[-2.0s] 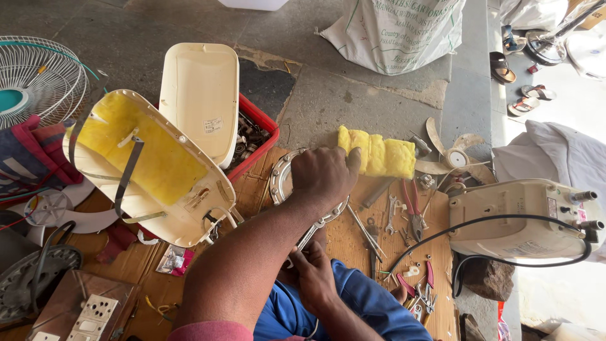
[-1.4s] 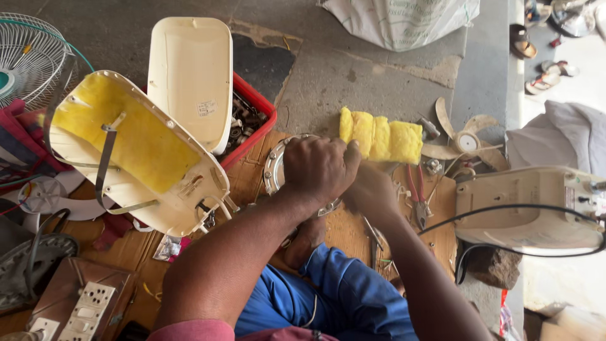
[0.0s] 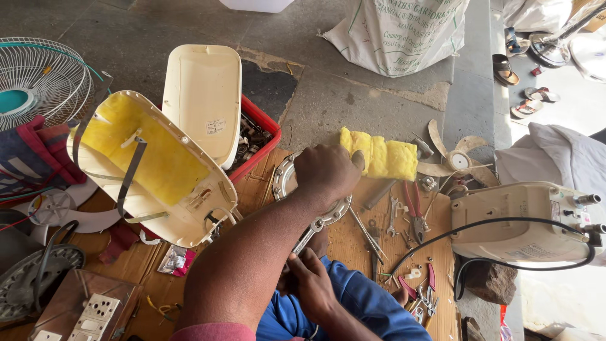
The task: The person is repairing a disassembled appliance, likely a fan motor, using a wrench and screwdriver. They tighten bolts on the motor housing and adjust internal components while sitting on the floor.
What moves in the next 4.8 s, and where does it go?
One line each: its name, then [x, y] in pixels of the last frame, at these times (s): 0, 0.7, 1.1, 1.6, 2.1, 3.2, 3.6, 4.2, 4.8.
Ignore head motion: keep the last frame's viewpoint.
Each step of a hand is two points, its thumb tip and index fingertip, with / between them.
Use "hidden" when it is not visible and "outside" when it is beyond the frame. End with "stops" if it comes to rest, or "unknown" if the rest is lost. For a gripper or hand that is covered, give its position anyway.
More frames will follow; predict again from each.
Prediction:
silver open-ended wrench: [305, 241] [355, 238] [383, 237] [319, 254] [312, 235] [304, 252] [325, 254] [365, 159] [338, 269]
left hand: [362, 154]/[337, 167] [359, 152]/[337, 169] [355, 161]/[335, 174] [357, 163]/[330, 177] [354, 164]/[330, 174] [349, 165]/[334, 178] [349, 168]/[333, 182] [352, 191]/[338, 199] [365, 163]/[347, 177]
right hand: [293, 251]/[286, 254] [346, 190]/[343, 192] [410, 241]/[400, 239] [312, 269]/[301, 276] [302, 249]/[293, 256] [311, 250]/[295, 258] [330, 266]/[322, 281] [389, 156]/[385, 157] [341, 290]/[334, 293]

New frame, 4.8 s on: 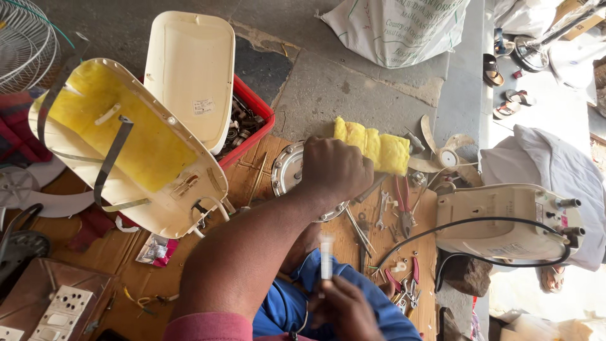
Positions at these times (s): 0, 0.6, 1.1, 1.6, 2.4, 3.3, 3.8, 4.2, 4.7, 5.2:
silver open-ended wrench: [327, 262] [306, 238] [340, 235] [463, 195] [303, 234] [352, 216] [411, 195] [396, 255] [308, 231] [340, 233]
left hand: [364, 157]/[344, 170] [352, 153]/[335, 169] [349, 166]/[335, 177] [357, 163]/[341, 175] [354, 152]/[334, 170] [357, 155]/[338, 172] [359, 155]/[342, 171] [358, 152]/[339, 170] stops
right hand: [329, 284]/[322, 286] [298, 250]/[286, 252] [351, 241]/[350, 243] [471, 217]/[467, 210] [291, 246]/[280, 244] [365, 210]/[360, 210] [436, 207]/[433, 209] [385, 273]/[379, 262] [296, 241]/[286, 242] [348, 241]/[344, 241]

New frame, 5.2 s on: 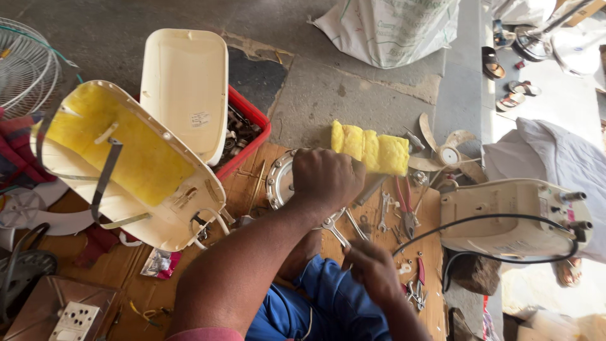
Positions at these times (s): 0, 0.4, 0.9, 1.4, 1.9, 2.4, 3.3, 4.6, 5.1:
silver open-ended wrench: [341, 239] [338, 231] [335, 222] [328, 216] [320, 216] [333, 210] [335, 213] [408, 245] [328, 246]
left hand: [353, 156]/[335, 177] [350, 155]/[334, 175] [366, 158]/[329, 174] [355, 133]/[329, 162] [309, 220]/[314, 227] [318, 196]/[326, 199] [319, 198]/[328, 200] outside/[502, 287] [351, 161]/[293, 114]
right hand: [349, 247]/[345, 247] [352, 192]/[347, 193] [319, 222]/[327, 216] [317, 214]/[323, 210] [322, 214]/[320, 208] [328, 214]/[332, 203] [328, 217]/[337, 196] [417, 259]/[408, 242] [333, 258]/[325, 260]

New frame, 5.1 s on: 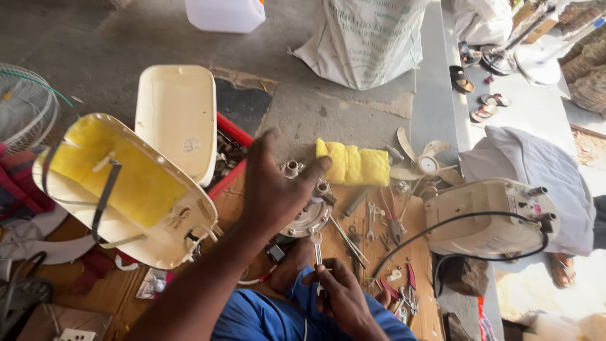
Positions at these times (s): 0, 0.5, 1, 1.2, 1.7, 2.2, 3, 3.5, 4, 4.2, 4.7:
silver open-ended wrench: [318, 256] [302, 260] [281, 270] [272, 274] [313, 238] [438, 192] [292, 262] [329, 242] [397, 246] [309, 266] [298, 258]
left hand: [329, 171]/[275, 133] [332, 180]/[282, 144] [323, 184]/[272, 152] [315, 187]/[268, 153] [317, 189]/[288, 154] [316, 176]/[287, 149] [324, 181]/[290, 163] [317, 192]/[298, 163] [325, 183]/[299, 160] stops
right hand: [323, 266]/[316, 270] [301, 258]/[293, 262] [285, 253]/[276, 248] [285, 252]/[267, 248] [322, 233]/[322, 236] [437, 195]/[425, 193] [285, 268]/[279, 272] [335, 242]/[331, 240] [379, 260]/[370, 259] [314, 280]/[305, 294] [290, 267]/[279, 267]

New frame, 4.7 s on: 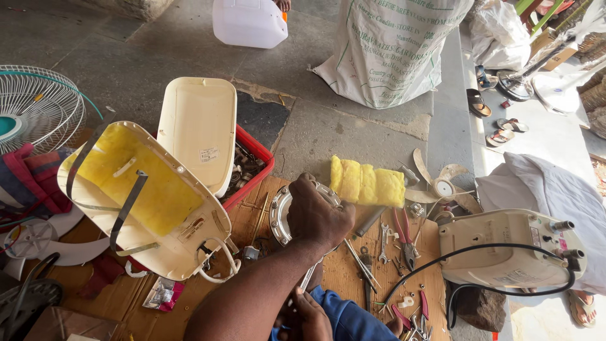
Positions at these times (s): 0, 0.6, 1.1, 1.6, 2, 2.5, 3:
silver open-ended wrench: [307, 279] [344, 251] [434, 247] [340, 288] [312, 273] [314, 265] [343, 257]
left hand: [341, 203]/[313, 176] [346, 210]/[319, 175] [346, 208]/[320, 176] [339, 209]/[316, 178] [336, 207]/[314, 175] [333, 213]/[313, 189] [333, 211]/[312, 181]
right hand: [298, 288]/[287, 287] [353, 247]/[349, 252] [458, 251]/[443, 249] [339, 308]/[329, 312] [305, 275]/[297, 269] [297, 230]/[291, 226] [355, 256]/[353, 251]

